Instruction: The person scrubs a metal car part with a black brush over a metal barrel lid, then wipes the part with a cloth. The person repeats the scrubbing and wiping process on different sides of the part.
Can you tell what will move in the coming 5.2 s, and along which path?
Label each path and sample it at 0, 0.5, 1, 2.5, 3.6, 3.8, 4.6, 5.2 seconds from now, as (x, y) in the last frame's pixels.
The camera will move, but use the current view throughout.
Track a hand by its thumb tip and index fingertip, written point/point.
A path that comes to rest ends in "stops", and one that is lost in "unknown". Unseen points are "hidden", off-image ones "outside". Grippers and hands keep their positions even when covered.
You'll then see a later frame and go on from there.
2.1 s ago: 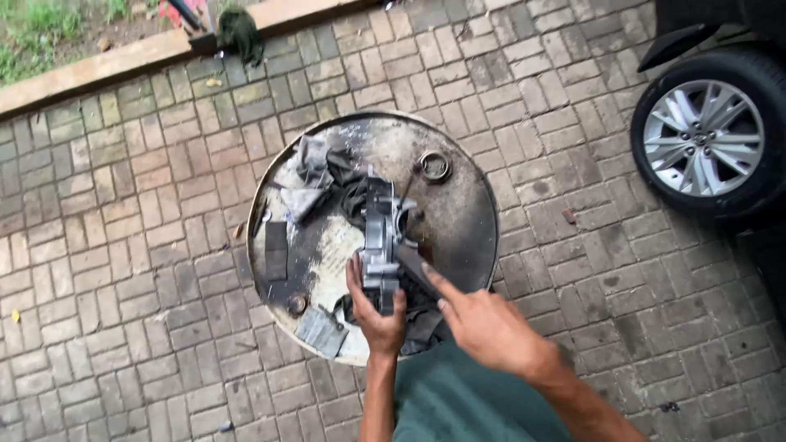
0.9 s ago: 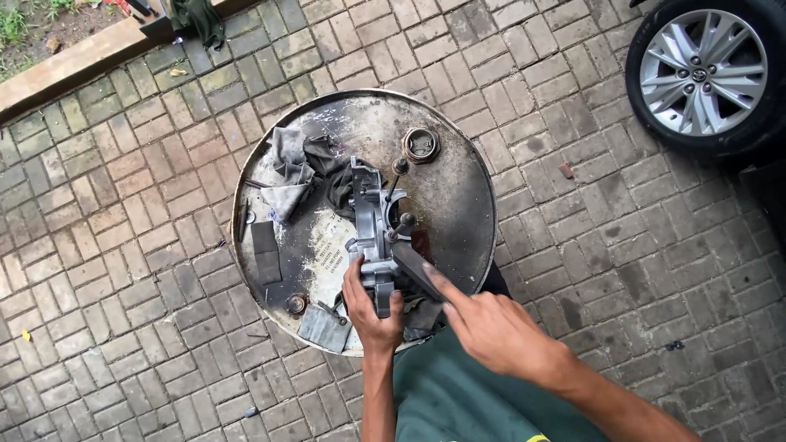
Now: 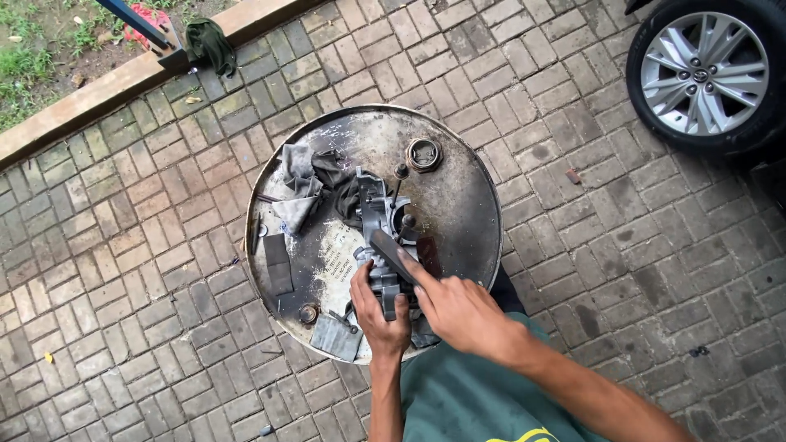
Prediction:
flat black scrubbing tool: (397, 257) (391, 258) (384, 252) (423, 285) (420, 281) (394, 273) (391, 263) (409, 280)
left hand: (403, 299)/(371, 263) (388, 298)/(365, 266) (389, 299)/(367, 266) (393, 298)/(367, 265) (392, 304)/(366, 266) (390, 304)/(364, 267) (394, 304)/(366, 266) (375, 306)/(358, 266)
right hand: (421, 291)/(399, 261) (414, 289)/(395, 250) (406, 281)/(386, 241) (446, 328)/(429, 278) (451, 316)/(428, 284) (422, 296)/(399, 269) (419, 289)/(397, 265) (441, 308)/(417, 285)

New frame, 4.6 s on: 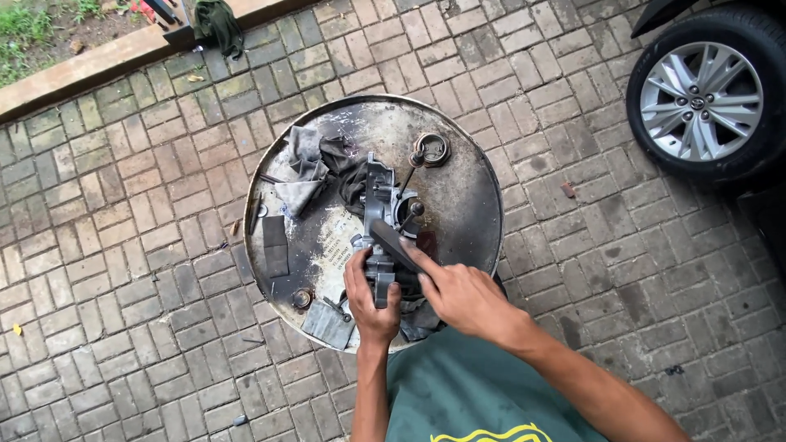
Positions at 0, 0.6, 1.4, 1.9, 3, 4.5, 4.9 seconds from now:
flat black scrubbing tool: (398, 248) (414, 266) (427, 262) (440, 261) (405, 250) (415, 257) (382, 256)
grey metal engine casing: (382, 227) (374, 227) (379, 228) (381, 232) (378, 228) (368, 238) (365, 231)
left hand: (397, 289)/(370, 250) (378, 289)/(361, 250) (394, 290)/(343, 248) (395, 289)/(329, 252) (398, 288)/(328, 250) outside (357, 274)/(333, 252)
right hand: (424, 275)/(403, 251) (445, 296)/(422, 272) (458, 279)/(430, 257) (475, 276)/(443, 257) (434, 263)/(404, 244) (441, 280)/(415, 250) (412, 276)/(385, 252)

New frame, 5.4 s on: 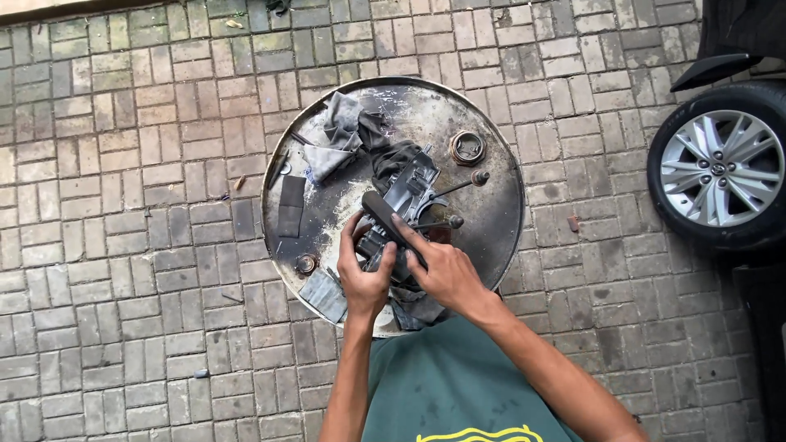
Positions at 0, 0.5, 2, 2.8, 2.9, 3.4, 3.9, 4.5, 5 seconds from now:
flat black scrubbing tool: (391, 222) (414, 248) (412, 256) (421, 268) (398, 240) (396, 246) (450, 295) (408, 249) (398, 244)
left hand: (391, 242)/(357, 212) (380, 244)/(344, 214) (379, 245)/(351, 213) (379, 246)/(355, 215) (379, 246)/(355, 216) (369, 246)/(348, 219) (382, 255)/(363, 217) (396, 263)/(360, 209) (388, 268)/(361, 207)
right hand: (414, 256)/(397, 223) (432, 279)/(415, 245) (428, 278)/(415, 248) (431, 283)/(419, 253) (411, 265)/(399, 234) (414, 270)/(404, 239) (464, 318)/(455, 285) (429, 271)/(416, 244) (420, 268)/(407, 240)

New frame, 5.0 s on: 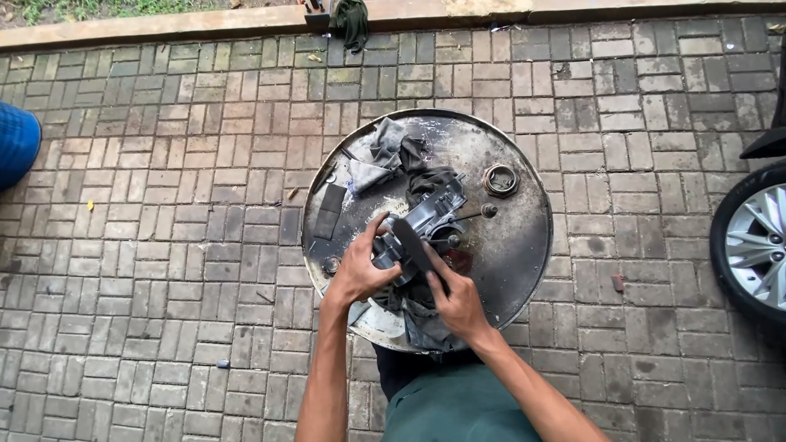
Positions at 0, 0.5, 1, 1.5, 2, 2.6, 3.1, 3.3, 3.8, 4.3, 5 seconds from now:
flat black scrubbing tool: (415, 252) (432, 272) (432, 271) (442, 276) (441, 276) (430, 263) (463, 304) (443, 298) (431, 257) (470, 287) (447, 267)
right hand: (432, 278)/(424, 249) (448, 298)/(439, 270) (451, 293)/(441, 266) (455, 304)/(446, 273) (452, 294)/(443, 265) (447, 289)/(438, 261) (481, 321)/(482, 290) (464, 312)/(458, 311) (449, 273)/(459, 304) (487, 304)/(500, 328) (457, 285)/(465, 306)

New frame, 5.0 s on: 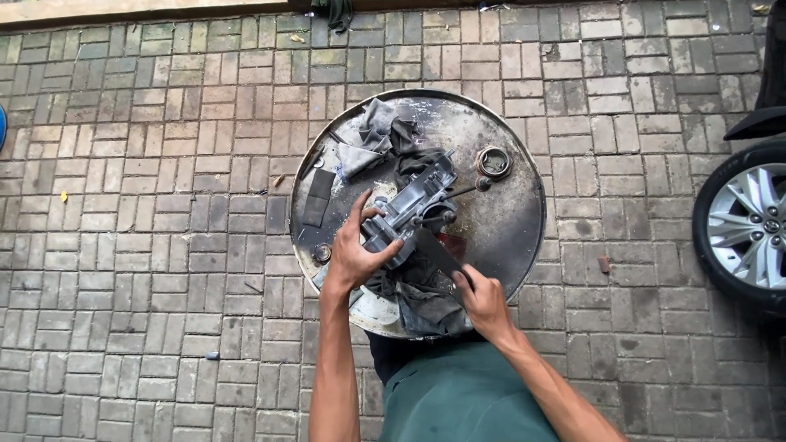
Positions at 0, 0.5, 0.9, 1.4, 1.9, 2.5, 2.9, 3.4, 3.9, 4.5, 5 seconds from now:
flat black scrubbing tool: (441, 257) (446, 279) (414, 242) (445, 272) (440, 261) (429, 252) (413, 239) (441, 264) (430, 255) (415, 237) (413, 228)
grey metal engine casing: (410, 211) (401, 209) (404, 206) (401, 208) (400, 208) (398, 213) (401, 210) (398, 213) (398, 212) (393, 212) (391, 206)
right hand: (451, 274)/(459, 295) (461, 290)/(471, 307) (427, 258)/(433, 277) (453, 280)/(459, 302) (450, 274)/(459, 294) (443, 267)/(442, 275) (429, 260)/(430, 253) (452, 284)/(456, 280) (444, 283)/(446, 275) (433, 255)/(431, 268) (432, 245)/(434, 266)

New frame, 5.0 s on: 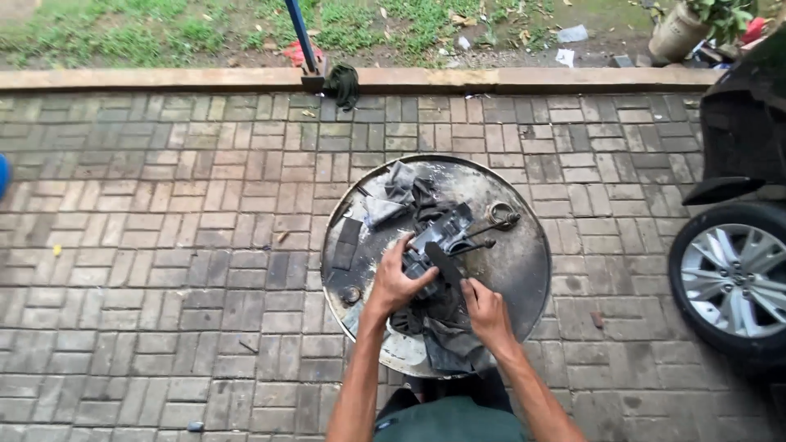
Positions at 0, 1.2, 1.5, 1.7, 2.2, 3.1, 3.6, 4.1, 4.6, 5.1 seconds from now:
flat black scrubbing tool: (446, 266) (425, 249) (452, 279) (435, 259) (421, 245) (435, 259) (436, 268) (438, 274) (445, 283) (428, 260)
left hand: (437, 274)/(413, 236) (432, 273)/(408, 233) (431, 275)/(399, 229) (430, 276)/(395, 227) (433, 276)/(391, 226) (427, 276)/(391, 227) (427, 278)/(395, 230) (424, 271)/(398, 225) (426, 279)/(405, 231) (417, 283)/(397, 221)
right hand: (466, 280)/(464, 302) (447, 269)/(441, 281) (467, 293)/(464, 296) (459, 275)/(449, 281) (446, 266)/(438, 282) (454, 276)/(457, 305) (452, 287)/(453, 311) (449, 294)/(452, 294) (454, 301)/(459, 301) (442, 283)/(447, 281)

